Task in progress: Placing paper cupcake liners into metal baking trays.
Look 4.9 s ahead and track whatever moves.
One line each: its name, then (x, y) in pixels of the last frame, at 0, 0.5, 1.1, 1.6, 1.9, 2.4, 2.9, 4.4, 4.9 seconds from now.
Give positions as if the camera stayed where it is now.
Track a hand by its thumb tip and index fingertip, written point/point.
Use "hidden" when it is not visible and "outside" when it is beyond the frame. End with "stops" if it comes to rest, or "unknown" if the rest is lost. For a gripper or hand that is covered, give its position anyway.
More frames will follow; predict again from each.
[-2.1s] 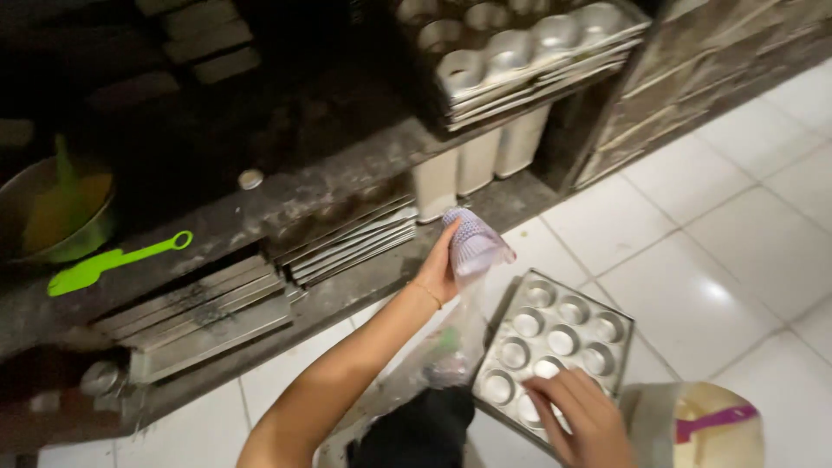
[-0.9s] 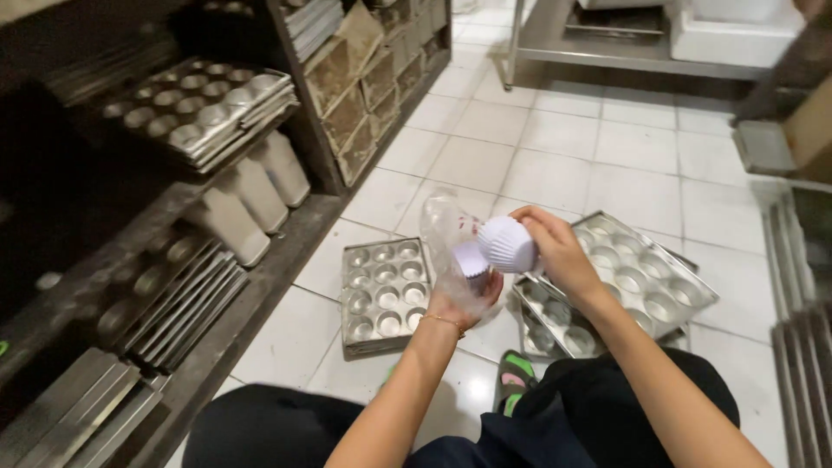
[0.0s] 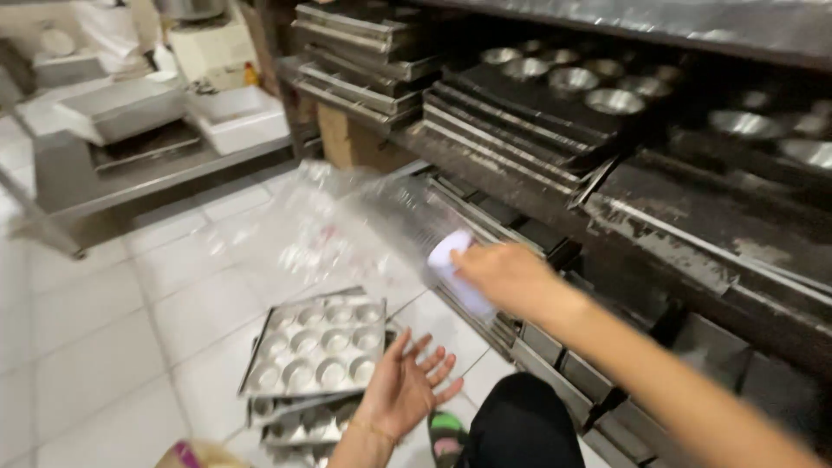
stack of paper cupcake liners: (458, 266) (478, 207) (510, 113) (298, 352) (293, 355) (314, 367) (316, 370) (297, 365) (338, 374)
paper cupcake liner: hidden hidden hidden hidden hidden hidden hidden (393, 358) (368, 340)
left hand: (400, 332)/(427, 334) (360, 325)/(384, 317) (335, 321)/(372, 311) (290, 341)/(295, 336) (268, 344)/(291, 334) (298, 346)/(312, 341) (303, 347)/(322, 345) (278, 346)/(297, 350) (328, 359)/(335, 357)
right hand: (467, 270)/(462, 258) outside (531, 113)/(534, 107) (318, 351)/(313, 331) (308, 356)/(307, 345) (311, 387)/(299, 353) (318, 391)/(305, 354) (407, 375)/(399, 369) (325, 395)/(319, 363)

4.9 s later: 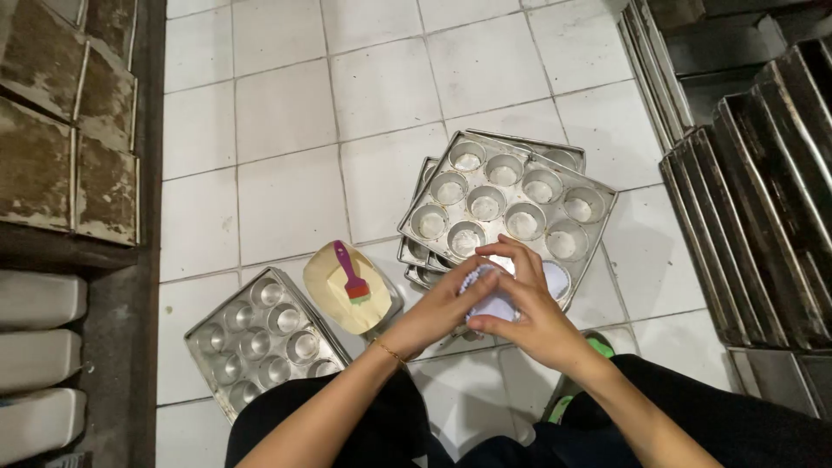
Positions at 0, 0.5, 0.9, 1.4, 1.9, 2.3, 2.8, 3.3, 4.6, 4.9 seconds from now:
stack of paper cupcake liners: (491, 298) (486, 304) (471, 285) (471, 292) (453, 275) (467, 279) (471, 294) (465, 291) (450, 282) (441, 271)
paper cupcake liner: hidden hidden (490, 289) (497, 280) (563, 236) (565, 253) stops
left hand: (485, 275)/(489, 263) (491, 281)/(502, 268) (490, 288)/(487, 263) (492, 309)/(487, 269) (472, 286)/(464, 251) (475, 272)/(470, 256) (477, 291)/(487, 257) (466, 285)/(481, 251) (458, 283)/(465, 253) (454, 273)/(447, 245)
right hand: (470, 324)/(473, 274) (483, 322)/(476, 291) (500, 293)/(497, 288) (521, 279)/(514, 277) (571, 261)/(556, 253) (499, 278)/(499, 266) (474, 314)/(471, 284) (479, 296)/(474, 288) (470, 295)/(471, 285) (475, 275)/(471, 264)

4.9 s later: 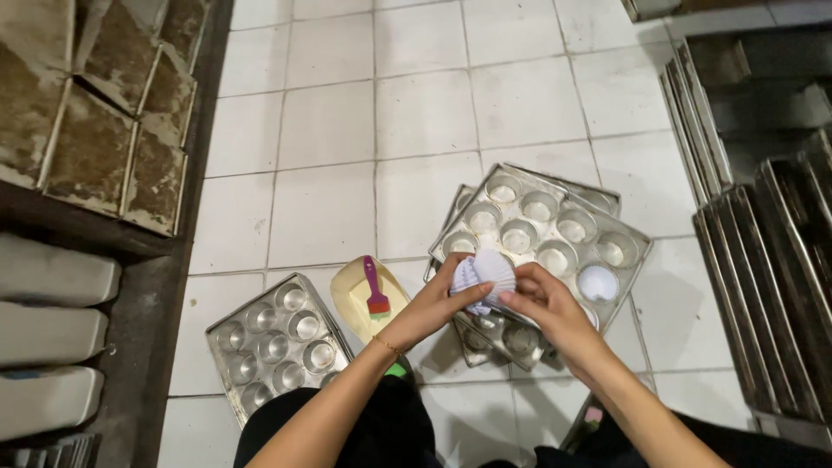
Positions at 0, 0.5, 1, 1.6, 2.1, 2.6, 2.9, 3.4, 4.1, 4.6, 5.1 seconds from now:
stack of paper cupcake liners: (473, 285) (465, 263) (516, 306) (523, 315) (513, 304) (490, 300) (511, 306) (526, 322) (513, 303) (508, 316) (504, 305)
paper cupcake liner: (495, 274) (524, 293) (541, 290) stops
paper cupcake liner: hidden hidden hidden hidden (539, 297) (558, 260) stops
paper cupcake liner: hidden hidden hidden hidden hidden hidden hidden hidden (525, 298) (543, 284) (528, 294)
left hand: (487, 288)/(480, 261) (463, 245)/(465, 243) (499, 289)/(508, 278) (521, 303)/(537, 281) (526, 310)/(525, 280) (485, 287)/(488, 281) (502, 293)/(513, 280) (516, 304)/(532, 290) (520, 307)/(519, 281) (505, 292)/(520, 294) (524, 298)/(525, 279)
right hand: (506, 292)/(502, 281) (534, 313)/(518, 301) (524, 321)/(528, 305) (527, 328)/(528, 319) (546, 304)/(545, 294) (559, 285)/(545, 271) (527, 303)/(529, 293) (516, 330)/(523, 309) (532, 305)/(529, 304) (546, 296)/(555, 294) (527, 310)/(537, 297)

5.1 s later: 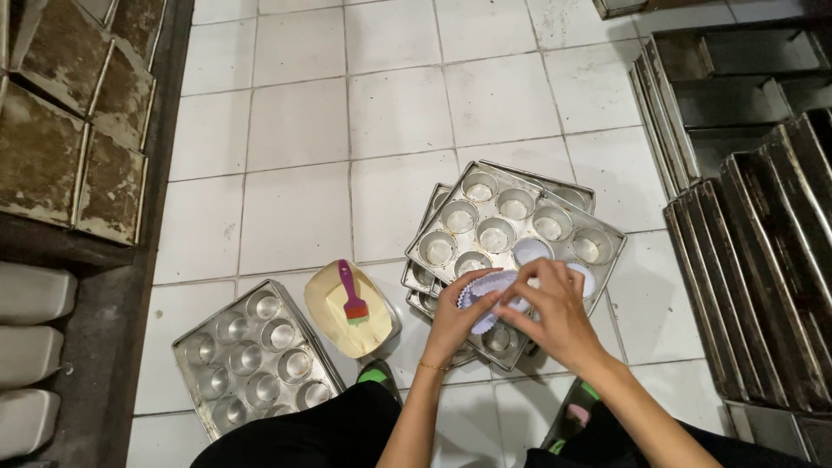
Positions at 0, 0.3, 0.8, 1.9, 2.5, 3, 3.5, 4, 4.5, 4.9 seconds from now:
stack of paper cupcake liners: (478, 303) (484, 301) (485, 317) (490, 304) (469, 290) (460, 291) (463, 278) (494, 291) (511, 297) (443, 287)
paper cupcake liner: (502, 291) (510, 288) (522, 303) (520, 293) (545, 267) (577, 247) (546, 259) (533, 261) (555, 263) (603, 242)
left hand: (499, 295)/(499, 276) (513, 309)/(507, 269) (503, 304)/(506, 278) (512, 304)/(511, 272) (465, 284)/(468, 268) (456, 279)/(451, 272) (479, 266)/(466, 250) (517, 289)/(514, 260) (531, 294)/(527, 263) (448, 265)/(445, 250)
right hand: (502, 307)/(511, 294) (507, 296)/(509, 283) (504, 310)/(514, 292) (509, 300)/(524, 291) (536, 273)/(550, 269) (571, 264)/(588, 252) (537, 281)/(545, 276) (523, 278)/(534, 256) (540, 262)/(548, 249) (610, 257)/(610, 245)

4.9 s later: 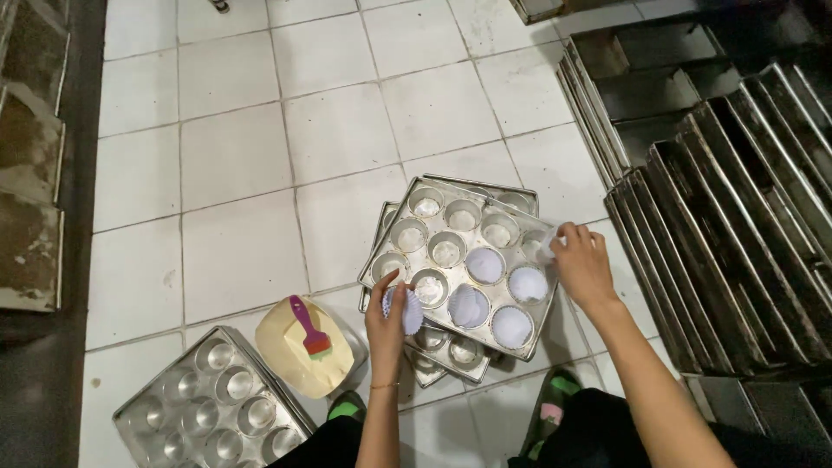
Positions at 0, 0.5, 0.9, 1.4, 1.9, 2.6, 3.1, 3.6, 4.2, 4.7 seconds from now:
stack of paper cupcake liners: (402, 309) (401, 309) (399, 310) (406, 303) (439, 316) (473, 313) (426, 309) (442, 298) (452, 317) (436, 306)
paper cupcake liner: hidden hidden hidden hidden (463, 294) (496, 288) (503, 229) stops
left hand: (404, 287)/(400, 271) (400, 285)/(398, 275) (395, 286)/(396, 275) (415, 286)/(410, 286) (451, 295)/(453, 286) (498, 319)/(482, 276) (394, 293)/(418, 286) (416, 281)/(446, 273) (433, 290)/(458, 280) (440, 297)/(441, 280)
right hand: (559, 258)/(558, 246) (551, 266)/(536, 248) (550, 273)/(531, 249) (455, 306)/(469, 306) (470, 317)/(467, 302) (499, 286)/(501, 281) (509, 246)/(507, 243) (454, 286)/(458, 276) (451, 330)/(458, 320) (463, 305)/(466, 302)

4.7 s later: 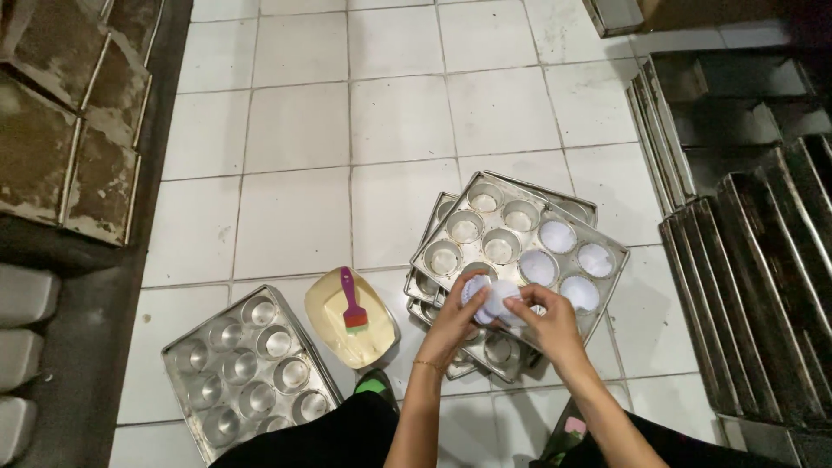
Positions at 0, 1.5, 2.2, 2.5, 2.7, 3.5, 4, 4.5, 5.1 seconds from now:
stack of paper cupcake liners: (480, 299) (474, 299) (420, 281) (424, 280) (445, 284) (475, 306) (462, 291) (458, 291) (454, 289)
paper cupcake liner: (504, 300) (502, 249) stops
paper cupcake liner: hidden hidden hidden hidden hidden hidden (472, 283) (527, 255) (524, 222)
left hand: (486, 291)/(488, 275) (468, 285)/(481, 272) (416, 269)/(411, 257) (413, 266)/(413, 254) (427, 269)/(433, 255) (466, 291)/(480, 272) (469, 291)/(468, 266) (471, 285)/(464, 263) (451, 278)/(452, 262)
right hand: (506, 303)/(510, 301) (479, 307)/(481, 299) (501, 294)/(498, 285) (493, 314)/(481, 294) (490, 298)/(484, 280) (472, 324)/(475, 309) (487, 299)/(489, 295) (526, 257)/(525, 261) (525, 245)/(513, 231)

